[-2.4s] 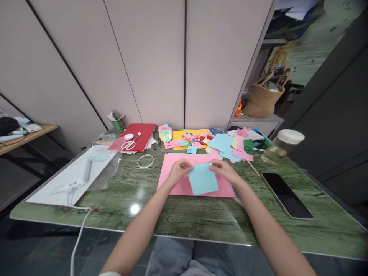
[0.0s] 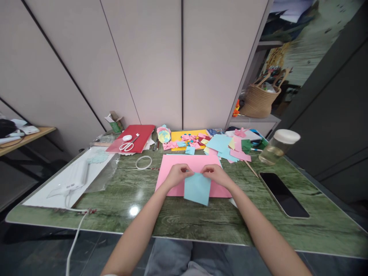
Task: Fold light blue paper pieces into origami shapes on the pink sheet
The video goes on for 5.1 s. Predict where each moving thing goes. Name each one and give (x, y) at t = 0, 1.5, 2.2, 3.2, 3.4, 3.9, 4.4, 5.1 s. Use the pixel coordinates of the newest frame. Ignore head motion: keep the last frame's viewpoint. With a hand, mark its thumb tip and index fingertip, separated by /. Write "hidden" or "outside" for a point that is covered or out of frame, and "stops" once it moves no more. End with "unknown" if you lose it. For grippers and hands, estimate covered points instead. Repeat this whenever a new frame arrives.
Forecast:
light blue paper sheet: (197, 189) (198, 194) (192, 191) (193, 199) (193, 199) (194, 198) (196, 186) (191, 177)
left hand: (193, 173)/(192, 174) (197, 178)/(197, 167) (194, 174)/(194, 175) (195, 179)/(195, 182) (195, 179)/(196, 182) (195, 178)/(197, 180) (192, 178)/(193, 173) (188, 168)/(186, 164)
right hand: (206, 174)/(202, 175) (199, 174)/(192, 170) (200, 174)/(197, 172) (198, 178)/(197, 178) (198, 178)/(197, 178) (198, 177)/(197, 178) (203, 169)/(202, 169) (204, 167)/(207, 170)

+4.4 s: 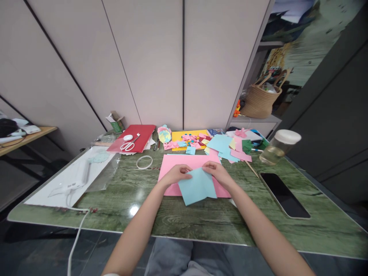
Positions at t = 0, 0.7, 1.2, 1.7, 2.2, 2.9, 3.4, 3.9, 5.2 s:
light blue paper sheet: (197, 186) (191, 177) (192, 177) (190, 173) (193, 167) (192, 165) (192, 165) (192, 165) (191, 161)
left hand: (192, 178)/(193, 173) (188, 168)/(187, 164) (189, 168)/(187, 164) (187, 165)/(185, 159) (183, 165)/(188, 163) (190, 168)/(191, 161) (192, 170)/(190, 159) (191, 169)/(190, 158) (190, 166)/(191, 163)
right hand: (204, 169)/(203, 169) (205, 167)/(207, 170) (206, 166)/(209, 169) (206, 166)/(207, 168) (210, 161)/(212, 165) (211, 161)/(212, 165) (211, 161)/(212, 165) (212, 160)/(213, 164) (209, 162)/(210, 167)

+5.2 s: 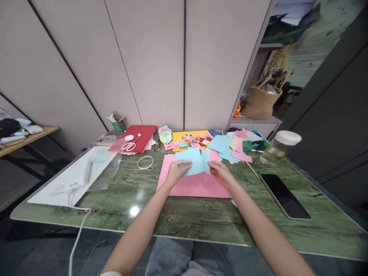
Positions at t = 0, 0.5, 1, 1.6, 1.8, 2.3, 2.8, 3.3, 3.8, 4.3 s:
light blue paper sheet: (191, 161) (192, 160) (191, 158) (189, 155) (189, 155) (192, 161) (194, 165) (195, 163) (194, 159) (190, 171)
narrow light blue paper strip: (206, 160) (208, 159) (210, 156) (209, 154) (209, 155) (237, 150) (246, 155) stops
left hand: (191, 166)/(192, 163) (193, 169)/(192, 161) (191, 167)/(190, 158) (190, 168)/(189, 155) (189, 168)/(188, 155) (190, 173)/(191, 160) (191, 177)/(192, 163) (193, 176)/(195, 162) (197, 172)/(197, 159) (186, 165)/(188, 158)
right hand: (210, 163)/(211, 168) (214, 159)/(213, 165) (215, 159)/(213, 162) (213, 161)/(211, 158) (213, 161)/(212, 158) (236, 156)/(239, 155) (246, 156)/(254, 152) (209, 167)/(209, 152) (207, 170)/(198, 163) (203, 177)/(200, 176)

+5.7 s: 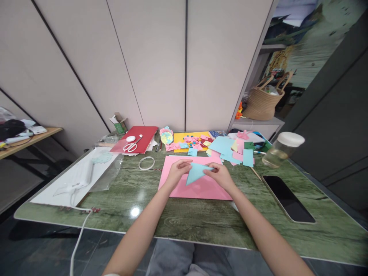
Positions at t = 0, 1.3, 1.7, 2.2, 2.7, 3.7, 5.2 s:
right hand: (205, 171)/(208, 172) (202, 170)/(201, 165) (202, 171)/(201, 165) (203, 170)/(202, 165) (203, 170)/(202, 166) (204, 169)/(203, 163) (210, 165)/(209, 158)

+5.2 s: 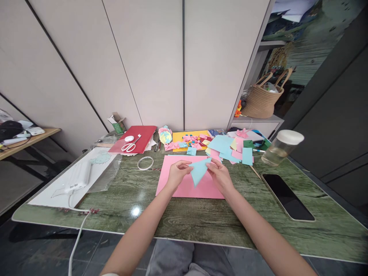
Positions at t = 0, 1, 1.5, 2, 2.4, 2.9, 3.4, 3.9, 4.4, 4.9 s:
light blue paper sheet: (198, 170) (200, 172) (201, 172) (199, 170) (199, 170) (200, 170) (201, 169) (201, 169) (200, 163) (200, 163)
left hand: (193, 168)/(191, 164) (194, 169)/(193, 165) (195, 170)/(194, 165) (193, 169)/(192, 163) (192, 168)/(192, 163) (193, 167)/(195, 166) (197, 171)/(199, 164) (197, 171)/(200, 166) (198, 173)/(197, 161) (199, 174)/(198, 160)
right hand: (208, 164)/(208, 158) (215, 161)/(216, 155) (215, 161)/(220, 157) (217, 158)/(211, 159) (211, 163)/(212, 167) (212, 161)/(212, 167) (213, 161)/(213, 166) (214, 161)/(213, 164) (206, 165)/(205, 170) (204, 168)/(205, 173)

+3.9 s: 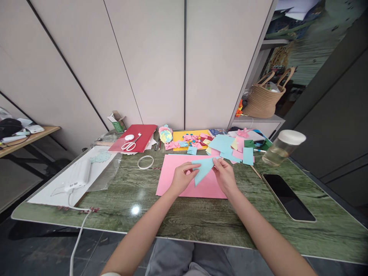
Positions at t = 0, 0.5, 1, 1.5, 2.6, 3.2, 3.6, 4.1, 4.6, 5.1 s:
light blue paper sheet: (202, 169) (201, 163) (202, 162) (201, 161) (199, 159) (198, 158) stops
left hand: (198, 171)/(201, 165) (199, 172)/(198, 160) (200, 173)/(199, 160) (200, 174)/(198, 158) (201, 176)/(196, 156) (200, 175)/(195, 155) (200, 175)/(194, 155) stops
right hand: (216, 160)/(215, 164) (207, 165)/(207, 170) (205, 167)/(206, 172) (204, 168)/(205, 174) (202, 170)/(203, 175) (201, 171)/(201, 176) (201, 172)/(200, 177) stops

